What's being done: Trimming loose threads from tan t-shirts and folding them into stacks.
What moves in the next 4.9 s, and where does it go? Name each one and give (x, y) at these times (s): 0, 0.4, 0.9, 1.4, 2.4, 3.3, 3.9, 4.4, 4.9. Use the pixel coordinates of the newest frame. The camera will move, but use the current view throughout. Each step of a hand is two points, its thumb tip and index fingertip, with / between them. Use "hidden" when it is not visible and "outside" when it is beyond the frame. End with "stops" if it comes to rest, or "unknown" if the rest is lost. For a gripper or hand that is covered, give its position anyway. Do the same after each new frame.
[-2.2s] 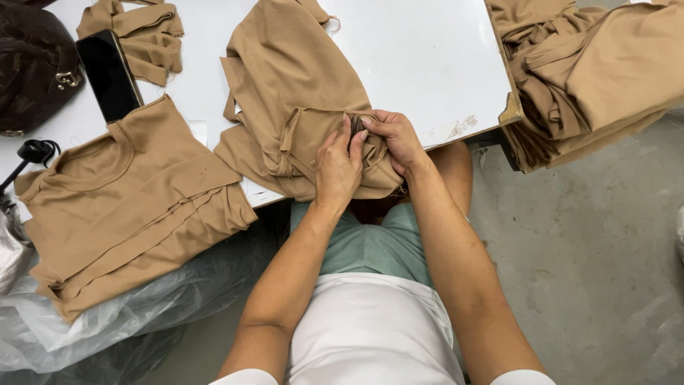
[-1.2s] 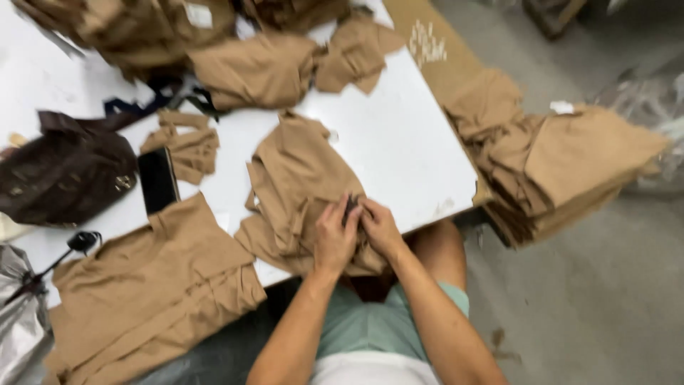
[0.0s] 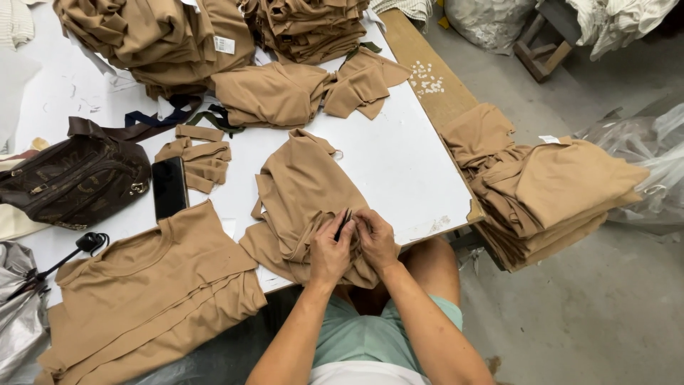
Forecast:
tan t-shirt: (307, 205) (310, 205) (309, 204) (310, 204) (315, 207) (323, 210) stops
thread snips with blue handle: (341, 226) (318, 225) (335, 206) (336, 215) (342, 221) (288, 225) (320, 239) (315, 220) (299, 216)
left hand: (351, 220)/(346, 208) (322, 219)/(326, 213) (358, 212)/(351, 204) (348, 218)/(344, 220) (360, 223)/(355, 227) (305, 211)/(307, 213) (341, 239)/(330, 251) (343, 217)/(326, 235) (322, 210)/(309, 228)
right hand: (356, 217)/(354, 214) (363, 217)/(363, 216) (367, 217)/(364, 217) (368, 217)/(365, 218) (350, 229)/(352, 224) (364, 222)/(367, 220) (363, 233)/(358, 224) (370, 222)/(353, 199) (369, 209)/(348, 196)

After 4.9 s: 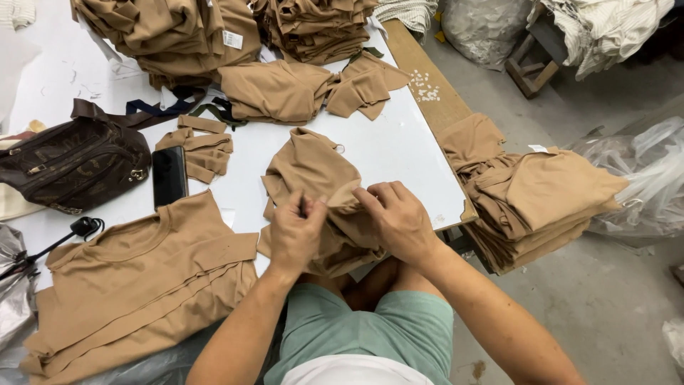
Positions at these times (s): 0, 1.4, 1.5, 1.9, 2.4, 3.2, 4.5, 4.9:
tan t-shirt: (325, 198) (339, 201) (340, 202) (340, 199) (344, 191) (343, 193) (349, 197) (351, 205)
thread snips with blue handle: (301, 207) (309, 207) (304, 209) (295, 205) (324, 210) (318, 202) (321, 203) (294, 163)
left hand: (324, 202)/(311, 219) (330, 202)/(317, 222) (328, 206)/(315, 226) (314, 202)/(315, 217) (319, 175)/(327, 200) (318, 171)/(326, 193) (320, 170)/(327, 193) (312, 150)/(317, 175)
right hand: (370, 203)/(351, 189) (374, 201)/(380, 205) (385, 196)/(389, 195) (385, 209)/(373, 213) (388, 222)/(371, 197) (365, 226)/(359, 215) (377, 216)/(370, 216) (392, 184)/(397, 182)

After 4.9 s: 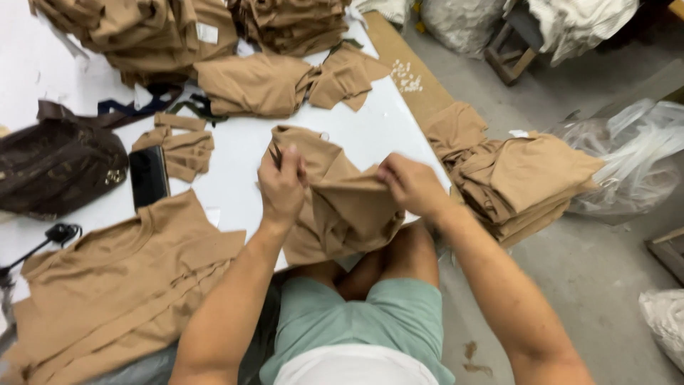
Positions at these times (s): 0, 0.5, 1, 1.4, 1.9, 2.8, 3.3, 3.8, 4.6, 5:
tan t-shirt: (337, 198) (331, 195) (332, 195) (321, 182) (320, 185) (326, 192) (333, 196) (334, 196) (333, 197) (325, 196)
thread snips with blue handle: (276, 158) (310, 171) (319, 197) (333, 193) (330, 202) (322, 218) (280, 201) (266, 191) (254, 185) (338, 180)
left hand: (293, 144)/(300, 169) (309, 171)/(305, 178) (319, 204)/(309, 210) (331, 203)/(325, 202) (324, 199)/(321, 207) (318, 228)/(315, 221) (277, 192)/(267, 205) (278, 170)/(281, 192) (272, 171)/(276, 192) (360, 183)/(341, 169)
right hand: (377, 175)/(382, 173) (389, 186)/(386, 178) (398, 177)/(390, 171) (342, 201)/(335, 191) (337, 198)/(342, 203) (360, 201)/(371, 203) (384, 179)/(390, 183) (388, 193)/(366, 184) (408, 160)/(390, 155) (369, 168)/(350, 156)

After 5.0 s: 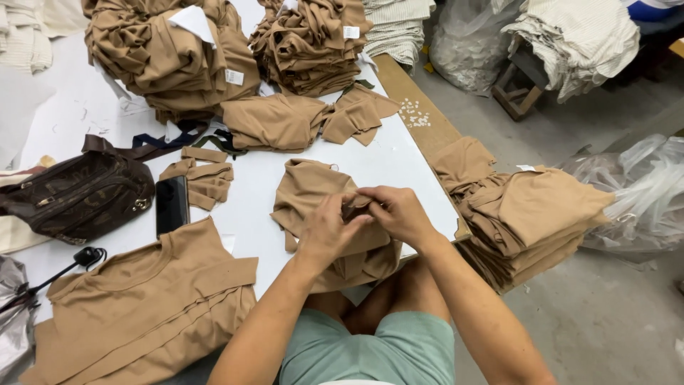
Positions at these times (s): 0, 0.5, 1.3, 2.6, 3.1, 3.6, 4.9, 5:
tan t-shirt: (333, 227) (337, 223) (347, 216) (349, 209) stops
thread snips with blue handle: (346, 212) (350, 214) (325, 216) (342, 228) (340, 228) stops
left hand: (367, 214)/(349, 201) (359, 209)/(349, 216) (344, 212)/(328, 217) (348, 229)/(339, 231) (347, 229)/(337, 232) (344, 229)/(335, 232) stops
right hand: (376, 201)/(358, 189) (384, 194)/(368, 177) (383, 200)/(371, 191) (388, 226)/(374, 207) (384, 225)/(372, 205) (383, 222)/(371, 205) (379, 219)/(370, 201) (379, 219)/(371, 202)

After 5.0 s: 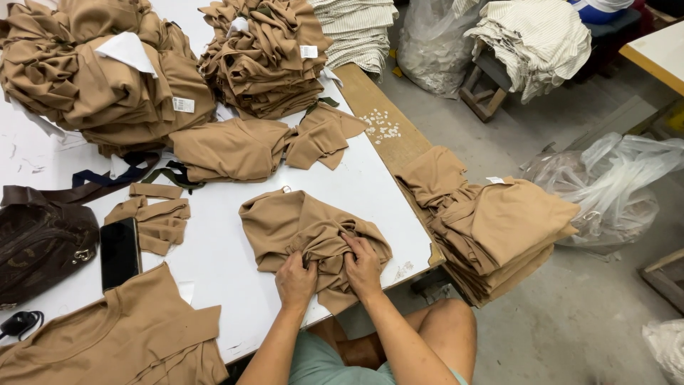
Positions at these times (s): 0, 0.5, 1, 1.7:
thread snips with blue handle: (306, 261) (306, 260) (306, 261) (247, 232)
left hand: (311, 260)/(305, 264) (312, 261)/(305, 265) (312, 260)/(306, 265) (262, 218)/(265, 227)
right hand: (351, 251)/(341, 233) (351, 251)/(343, 233) (352, 253)/(343, 236) (404, 237)/(397, 229)

